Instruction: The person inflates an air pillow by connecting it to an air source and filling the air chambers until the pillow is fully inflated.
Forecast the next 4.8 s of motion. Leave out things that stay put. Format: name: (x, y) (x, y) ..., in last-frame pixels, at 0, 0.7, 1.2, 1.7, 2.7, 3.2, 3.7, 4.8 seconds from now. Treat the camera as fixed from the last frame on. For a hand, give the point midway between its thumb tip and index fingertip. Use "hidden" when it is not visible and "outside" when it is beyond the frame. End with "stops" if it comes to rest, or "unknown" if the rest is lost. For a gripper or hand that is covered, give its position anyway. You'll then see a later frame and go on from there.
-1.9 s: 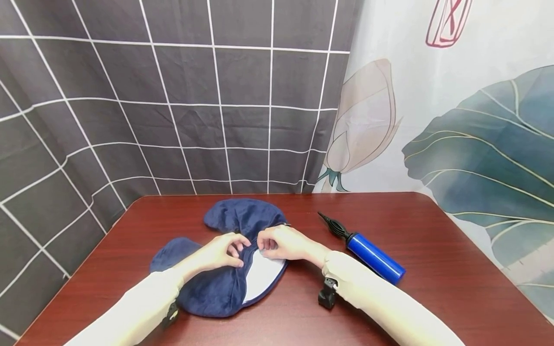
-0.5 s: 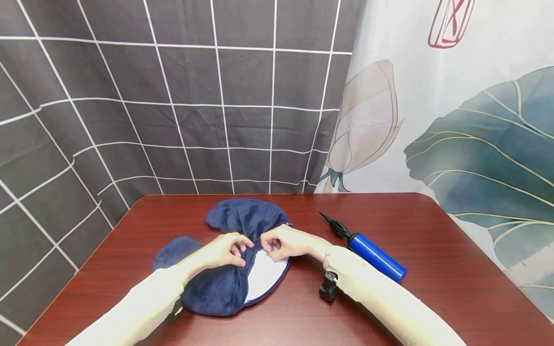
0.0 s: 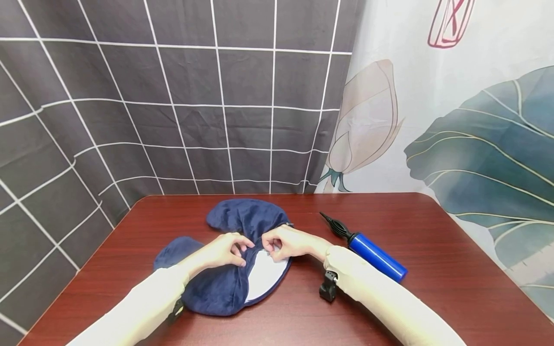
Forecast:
left hand: (252, 257) (252, 258) (252, 258) (252, 258) (252, 257) (263, 242) (271, 251) (274, 252)

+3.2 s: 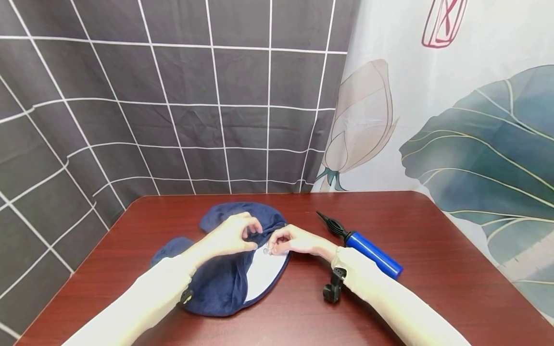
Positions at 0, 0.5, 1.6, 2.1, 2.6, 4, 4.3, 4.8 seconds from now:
left hand: (260, 242) (268, 251) stops
right hand: (274, 253) (275, 252) (277, 253) (278, 252) (310, 226) (352, 235) (353, 238) (352, 240)

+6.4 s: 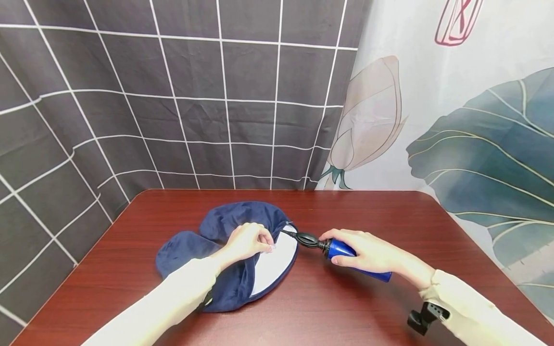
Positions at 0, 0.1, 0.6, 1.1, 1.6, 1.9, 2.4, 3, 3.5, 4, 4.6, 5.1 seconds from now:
navy U-shaped inflatable neck pillow: (237, 266) (237, 266) (237, 266) (237, 266) (237, 266) (238, 266) (238, 267) (238, 267) (234, 266) (225, 265) (226, 266) (223, 262)
blue hand pump with black nozzle: (343, 253) (342, 255) (338, 261) (338, 262) (337, 264) (336, 266) (332, 266) (333, 268) (329, 260) (319, 250) (320, 246) (320, 245)
left hand: (276, 248) (276, 248) (275, 249) (275, 250) (276, 251) (275, 251) (275, 251) (276, 251) (271, 250) (262, 247) (260, 247) (283, 238)
right hand: (329, 252) (328, 254) (326, 261) (326, 262) (326, 264) (324, 266) (322, 268) (320, 265) (318, 256) (308, 250) (320, 249) (318, 247)

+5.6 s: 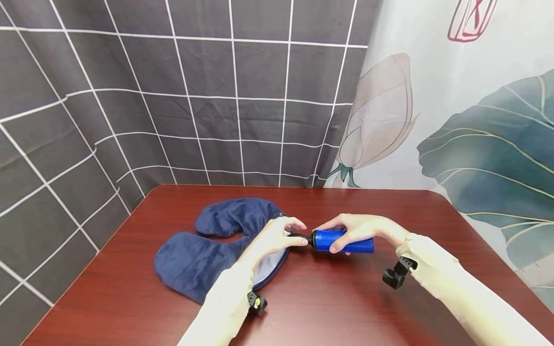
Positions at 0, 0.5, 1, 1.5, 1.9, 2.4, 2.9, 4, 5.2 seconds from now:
blue hand pump with black nozzle: (327, 241) (327, 243) (332, 244) (348, 243) (361, 241) (349, 238) (329, 238) (359, 234) (328, 235)
right hand: (326, 242) (326, 244) (333, 246) (359, 243) (381, 239) (363, 238) (333, 237) (379, 230) (334, 234)

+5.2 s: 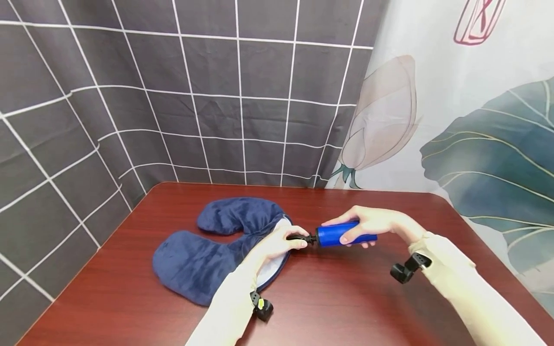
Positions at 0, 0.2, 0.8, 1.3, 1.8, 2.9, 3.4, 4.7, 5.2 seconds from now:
blue hand pump with black nozzle: (330, 235) (341, 238) (353, 233) (328, 237) (333, 239) (339, 234) (327, 238) stops
right hand: (336, 235) (355, 235) (371, 230) (335, 238) (345, 240) (349, 233) (335, 238) stops

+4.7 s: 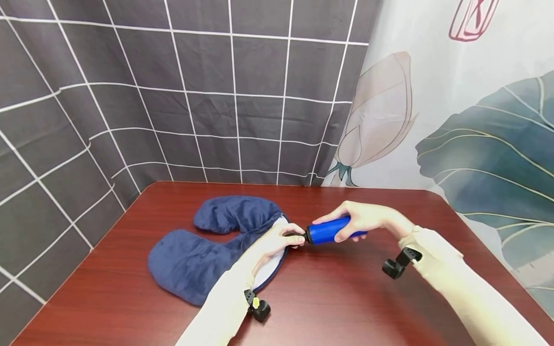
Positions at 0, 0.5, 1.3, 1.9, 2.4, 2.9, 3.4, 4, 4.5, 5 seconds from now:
blue hand pump with black nozzle: (322, 234) (322, 234) (356, 229) (332, 228) (322, 232) (334, 232) (354, 227) (327, 235) (322, 236) (341, 233)
right hand: (331, 232) (329, 233) (380, 223) (342, 224) (327, 231) (350, 228) (379, 220) (335, 233) (329, 235) (360, 228)

